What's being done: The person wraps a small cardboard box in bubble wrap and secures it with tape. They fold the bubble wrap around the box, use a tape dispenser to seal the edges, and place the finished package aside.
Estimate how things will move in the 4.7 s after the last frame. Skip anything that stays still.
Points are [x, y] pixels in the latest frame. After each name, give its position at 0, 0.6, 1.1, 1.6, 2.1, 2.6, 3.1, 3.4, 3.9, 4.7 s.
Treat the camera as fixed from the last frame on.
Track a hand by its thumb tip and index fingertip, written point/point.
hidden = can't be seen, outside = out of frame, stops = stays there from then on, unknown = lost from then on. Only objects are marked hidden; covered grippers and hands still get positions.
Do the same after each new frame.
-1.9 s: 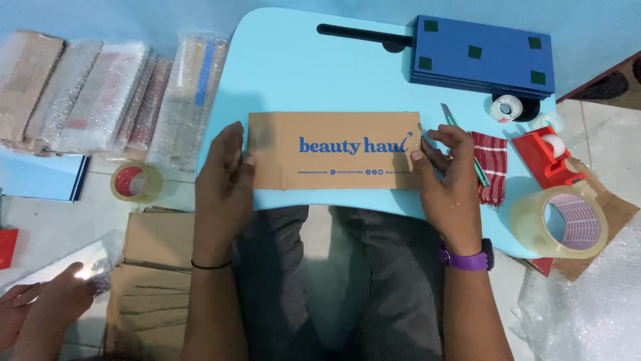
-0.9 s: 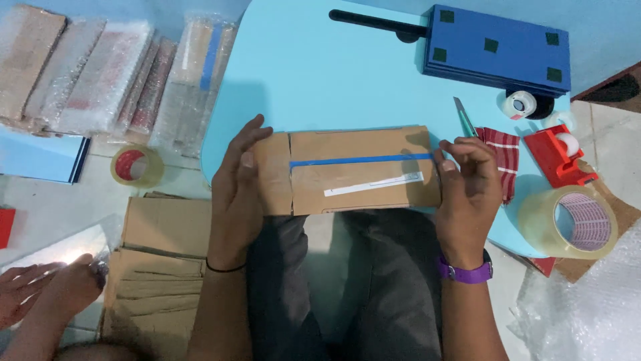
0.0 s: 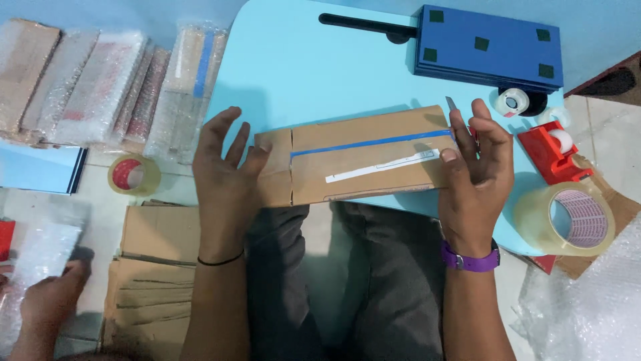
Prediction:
flat cardboard box with beauty haul print: [353, 156] [348, 150] [360, 143] [345, 145] [341, 148] [344, 144] [348, 153] [343, 161] [333, 174] [340, 163]
left hand: [266, 149]/[231, 107] [221, 136]/[188, 118] [242, 124]/[246, 99] [268, 131]/[260, 102] [270, 132]/[246, 97] [256, 143]/[228, 90] [219, 156]/[211, 114] [166, 160]/[243, 143] [222, 145]/[267, 129] [311, 184]/[313, 164]
right hand: [446, 148]/[475, 117] [412, 165]/[450, 117] [428, 149]/[455, 138] [397, 177]/[420, 119] [393, 165]/[412, 128] [435, 130]/[459, 104] [507, 142]/[485, 139] [495, 146]/[478, 145] [453, 159]/[446, 155] [375, 161]/[360, 140]

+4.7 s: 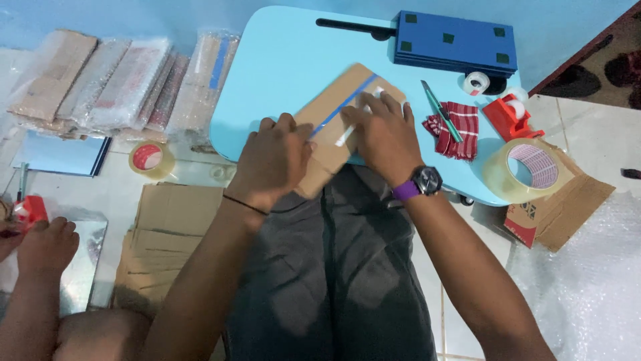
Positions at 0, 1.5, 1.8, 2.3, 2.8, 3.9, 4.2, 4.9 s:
flat cardboard box with beauty haul print: [330, 128] [340, 130] [340, 128] [348, 133] [344, 134] [344, 132] [343, 135] [342, 139]
left hand: [307, 144]/[309, 131] [339, 200]/[348, 159] [335, 196]/[353, 164] [336, 142]/[332, 102] [322, 80]/[322, 62] [323, 78]/[323, 62] [327, 77]/[321, 64] [325, 85]/[321, 69]
right hand: [359, 126]/[346, 111] [353, 111]/[340, 104] [350, 108]/[342, 103] [348, 82]/[337, 69] [341, 81]/[335, 66] [341, 79]/[335, 68] [340, 80]/[335, 68] [336, 86]/[336, 76]

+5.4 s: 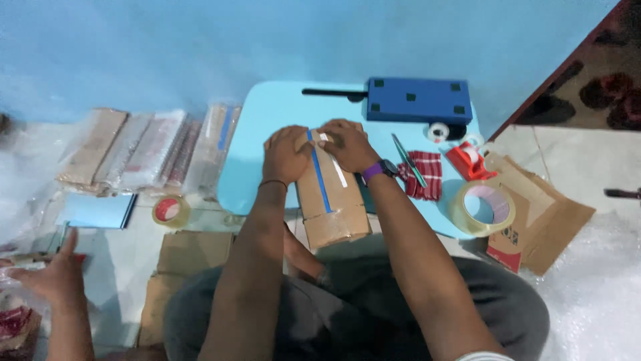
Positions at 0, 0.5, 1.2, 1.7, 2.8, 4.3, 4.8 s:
flat cardboard box with beauty haul print: [330, 187] [325, 187] [327, 177] [330, 172] [317, 177] [324, 167] [320, 163]
left hand: [309, 143]/[306, 130] [307, 141]/[304, 132] [303, 147]/[288, 137] [288, 169]/[282, 143] [251, 173]/[234, 150] [259, 158]/[259, 153] [261, 159]/[259, 146]
right hand: [318, 143]/[317, 133] [325, 145]/[321, 125] [359, 163]/[363, 137] [384, 200]/[393, 176] [406, 176]/[400, 171] [408, 157]/[402, 156] [386, 164]/[388, 156]

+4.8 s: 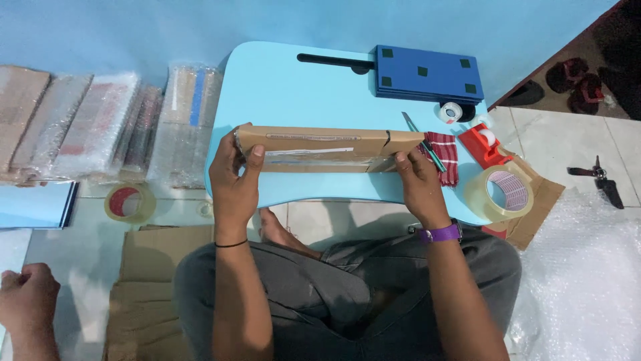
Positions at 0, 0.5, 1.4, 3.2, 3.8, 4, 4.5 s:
flat cardboard box with beauty haul print: [327, 149] [326, 147] [314, 135] [326, 141] [320, 141] [319, 141] [315, 145]
left hand: [259, 145]/[249, 126] [280, 167]/[258, 140] [277, 177]/[240, 136] [95, 264]/[117, 244] [28, 292]/[19, 273] [64, 279]/[52, 284] [34, 295]/[49, 263]
right hand: [401, 153]/[395, 141] [399, 155]/[392, 143] [392, 161]/[398, 142] [377, 151]/[386, 126] [378, 154]/[386, 129] [378, 154]/[385, 130] [382, 161]/[389, 134]

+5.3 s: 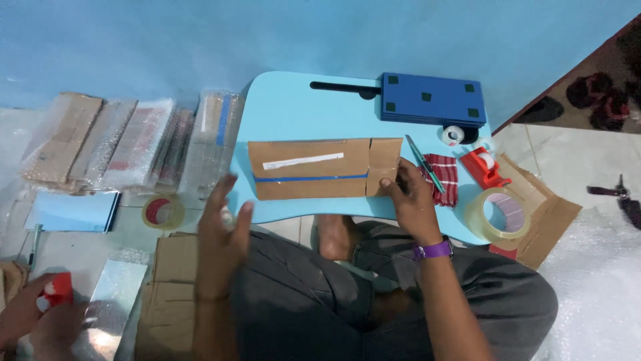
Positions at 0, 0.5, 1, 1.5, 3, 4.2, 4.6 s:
flat cardboard box with beauty haul print: [324, 167] [331, 165] [330, 157] [335, 170] [342, 162] hidden hidden
left hand: [251, 206]/[232, 179] [261, 169]/[261, 146] [267, 160]/[245, 147] [268, 164]/[271, 150] [355, 237]/[369, 242] outside outside/[579, 360]
right hand: [385, 181]/[392, 156] [405, 175]/[392, 163] [390, 172]/[413, 143] [409, 164]/[403, 163] outside outside outside

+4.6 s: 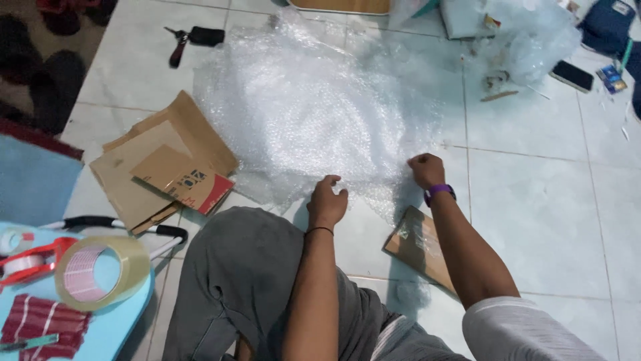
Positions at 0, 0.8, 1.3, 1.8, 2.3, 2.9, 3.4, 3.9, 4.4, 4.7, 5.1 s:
clear bubble wrap sheet: [325, 115] [393, 140] [379, 157] [381, 161] [516, 69] [374, 114] [342, 110] [352, 118] [306, 162] [142, 226] outside
left hand: [344, 190]/[339, 178] [312, 163]/[318, 166] [296, 167]/[291, 160] [293, 165]/[289, 155] [319, 169]/[314, 159] [286, 151]/[311, 149] [312, 170]/[309, 166] [319, 170]/[316, 165] [227, 175]/[219, 154] outside unknown
right hand: [409, 161]/[416, 160] [503, 167]/[490, 152] [489, 182]/[471, 183] [487, 189]/[487, 169] [588, 77]/[577, 66] [367, 185]/[348, 172] [382, 189]/[372, 162] [422, 179]/[426, 175] [373, 209]/[368, 210] [290, 245]/[285, 249] outside

